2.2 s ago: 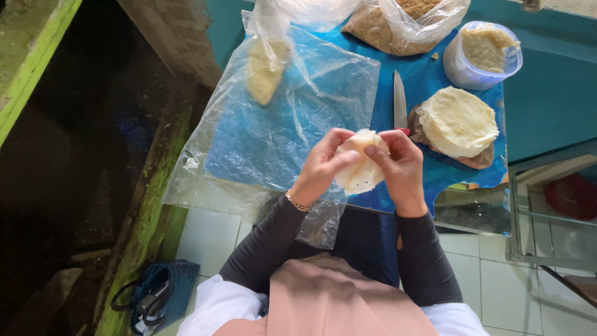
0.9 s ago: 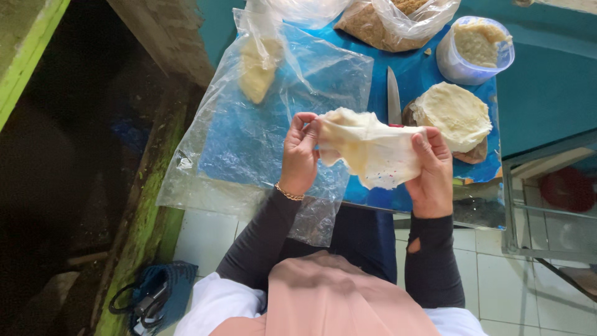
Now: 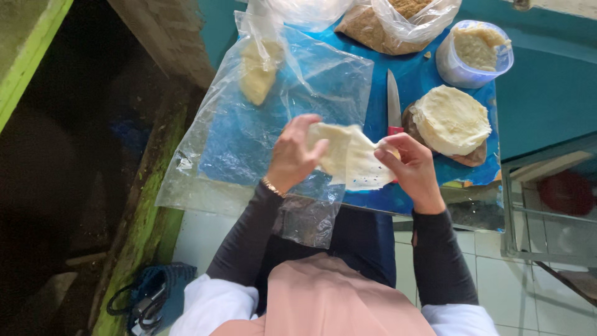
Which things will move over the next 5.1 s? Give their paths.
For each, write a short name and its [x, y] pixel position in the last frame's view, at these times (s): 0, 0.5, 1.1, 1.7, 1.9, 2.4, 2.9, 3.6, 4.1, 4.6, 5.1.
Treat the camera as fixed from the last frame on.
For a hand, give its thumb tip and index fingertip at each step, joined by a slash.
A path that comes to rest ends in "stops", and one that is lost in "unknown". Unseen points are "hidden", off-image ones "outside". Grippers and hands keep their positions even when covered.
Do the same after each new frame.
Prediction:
thin pastry wrapper: [364, 161] [382, 170] [364, 165] [367, 192] [364, 191] [372, 179] [375, 188] [378, 185] [390, 175] [440, 163] [473, 161]
thin pastry wrapper: hidden hidden hidden hidden hidden hidden hidden hidden [335, 175] [316, 159] [299, 146]
left hand: [322, 142]/[316, 120] [353, 159]/[347, 145] [369, 169]/[357, 157] [370, 175]/[363, 157] [360, 176]/[353, 161] [337, 153]/[329, 143] [367, 186]/[358, 144] [360, 166]/[358, 158] [350, 159]/[351, 157] [355, 144]/[350, 102] [452, 151]/[451, 149]
right hand: [378, 153]/[382, 146] [398, 171]/[403, 157] [371, 180]/[388, 149] [369, 181]/[371, 172] [373, 181]/[376, 179] [385, 170]/[387, 168] [376, 173]/[380, 173] [377, 171]/[383, 165] [394, 161]/[401, 158] [446, 149]/[452, 139] [495, 154]/[505, 149]

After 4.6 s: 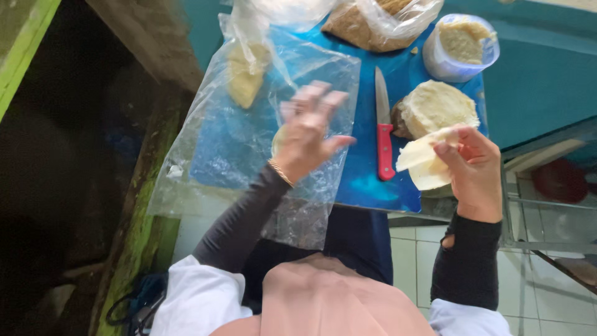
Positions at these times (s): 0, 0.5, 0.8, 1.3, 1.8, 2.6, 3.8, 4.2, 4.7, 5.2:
thin pastry wrapper: [429, 159] [462, 155] [454, 120] [434, 116] [440, 118] [441, 113] stops
thin pastry wrapper: [307, 160] [290, 147] [290, 147] [290, 147] [290, 147] [304, 147] [325, 166] [332, 169] [336, 179] [336, 184]
left hand: [345, 143]/[338, 101] [442, 146]/[442, 144] [437, 101]/[435, 102] [412, 97]/[408, 96] [416, 111]/[419, 103] [293, 139]/[286, 136] [329, 165]/[329, 144] [329, 170]/[328, 157] [316, 175]/[313, 164] [328, 180]/[319, 154]
right hand: [436, 144]/[442, 134] [485, 147]/[495, 141] [489, 97]/[487, 99] [443, 85]/[447, 86] [473, 105]/[477, 101] [335, 152]/[333, 144] [343, 170]/[342, 165] [348, 173]/[346, 169] [352, 179]/[359, 176] [351, 196]/[358, 176]

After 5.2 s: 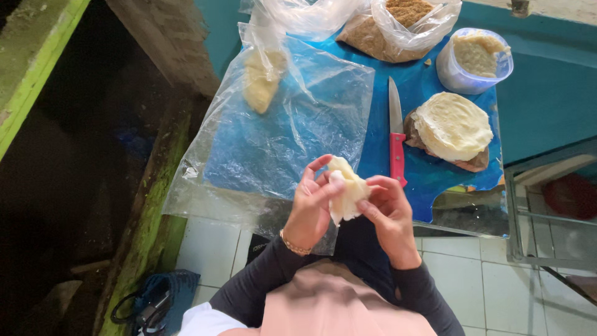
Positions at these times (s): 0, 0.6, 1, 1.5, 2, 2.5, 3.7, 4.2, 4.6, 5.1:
thin pastry wrapper: [347, 190] [363, 211] [362, 209] [369, 198] [432, 200] [421, 200] [394, 234] [391, 223] [392, 224] [399, 211]
thin pastry wrapper: hidden hidden hidden [335, 201] [305, 153] [301, 150] stops
left hand: [339, 187]/[330, 160] [346, 194]/[352, 184] [363, 191]/[360, 188] [326, 173]/[324, 173] [316, 129]/[315, 131] [403, 209]/[412, 188] [379, 215]/[375, 206] [382, 212]/[379, 202] [379, 200]/[391, 191] [361, 187]/[404, 202]
right hand: [361, 203]/[369, 183] [374, 196]/[379, 189] [394, 200]/[374, 187] [391, 186]/[392, 185] [447, 173]/[440, 169] [450, 190]/[448, 177] [415, 214]/[411, 207] [414, 217]/[409, 207] [422, 217]/[417, 210] [384, 240]/[380, 230]

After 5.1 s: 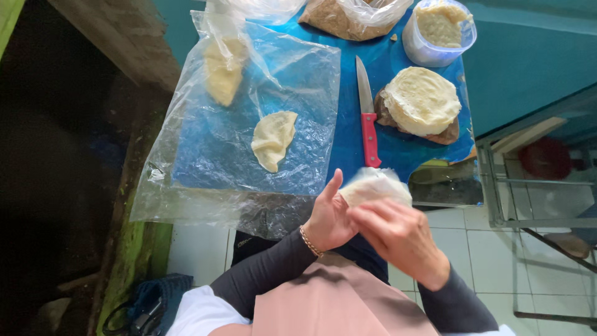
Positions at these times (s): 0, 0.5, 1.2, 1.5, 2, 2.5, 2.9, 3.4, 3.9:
thin pastry wrapper: [377, 190] [377, 212] [440, 125] [431, 105] [424, 107] [425, 102] [417, 97] [428, 93] [428, 93]
thin pastry wrapper: [273, 139] [273, 139] [273, 139] [273, 139] [273, 139] [273, 139] [273, 139] [278, 159] [284, 145]
left hand: [340, 171]/[383, 181] [355, 190]/[387, 186] [408, 113]/[420, 94] [414, 87]/[423, 79] [410, 93]/[413, 67] [401, 127]/[418, 121] [394, 141]/[420, 123] [301, 117]/[306, 111] [303, 119]/[300, 109]
right hand: [366, 221]/[360, 212] [409, 196]/[395, 193] [471, 113]/[469, 114] [462, 84]/[461, 88] [451, 96]/[454, 99] [456, 101]/[454, 94] [439, 79]/[433, 72] [389, 110]/[386, 102] [316, 135]/[308, 95]

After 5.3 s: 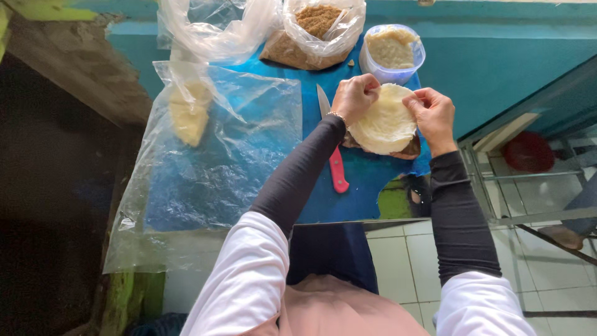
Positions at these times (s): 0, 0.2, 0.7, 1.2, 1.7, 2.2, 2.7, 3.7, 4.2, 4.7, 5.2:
red-handled knife: [335, 155] [335, 155] [335, 155] [335, 155] [335, 155] [335, 155] [335, 155] [368, 145] [440, 132] [468, 157] [425, 116]
stack of round pastry wrappers: [382, 125] [382, 125] [382, 125] [382, 125] [382, 125] [382, 125] [382, 125] [382, 125] [381, 124] [378, 137] [378, 137]
thin pastry wrapper: [383, 118] [383, 118] [384, 116] [383, 133] [387, 123] [383, 123] [384, 120] [384, 115] hidden hidden hidden
left hand: [375, 88]/[376, 86] [373, 90]/[373, 83] [370, 91]/[370, 82] [357, 137]/[360, 136] [371, 107]/[374, 104] [366, 112]/[369, 110] [356, 129]/[360, 129] [326, 140]/[324, 124] [360, 113]/[338, 98] [357, 135]/[331, 123] [362, 133]/[348, 126]
right hand: [405, 96]/[409, 95] [403, 97]/[411, 97] [408, 94]/[410, 94] [407, 149]/[402, 142] [427, 123]/[428, 120] [415, 124]/[415, 118] [416, 148]/[404, 135] [398, 173]/[394, 153] [421, 156]/[420, 148] [430, 174]/[440, 176] [403, 137]/[409, 134]

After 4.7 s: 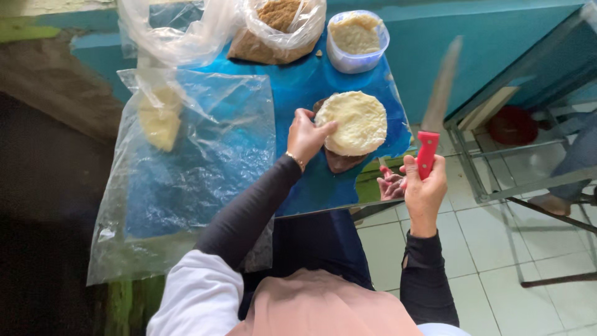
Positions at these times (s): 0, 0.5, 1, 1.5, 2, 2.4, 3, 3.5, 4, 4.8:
red-handled knife: [430, 131] [390, 97] [384, 90] [358, 140] [350, 135] [348, 129] [339, 119] [336, 119] [335, 132] [338, 163]
left hand: [335, 125]/[309, 116] [339, 122]/[326, 117] [336, 115]/[321, 98] [324, 116]/[324, 102] [321, 118]/[321, 102] [339, 133]/[362, 110] [339, 131]/[362, 107] [337, 126]/[360, 103] [340, 127]/[361, 102] [346, 126]/[367, 107]
right hand: [408, 155]/[418, 156] [380, 121]/[386, 118] [380, 118]/[394, 113] [385, 169]/[388, 138] [375, 167]/[373, 139] [374, 161]/[369, 131] [367, 144]/[362, 118] [369, 146]/[362, 123] [379, 166]/[371, 138] [381, 197]/[379, 167]

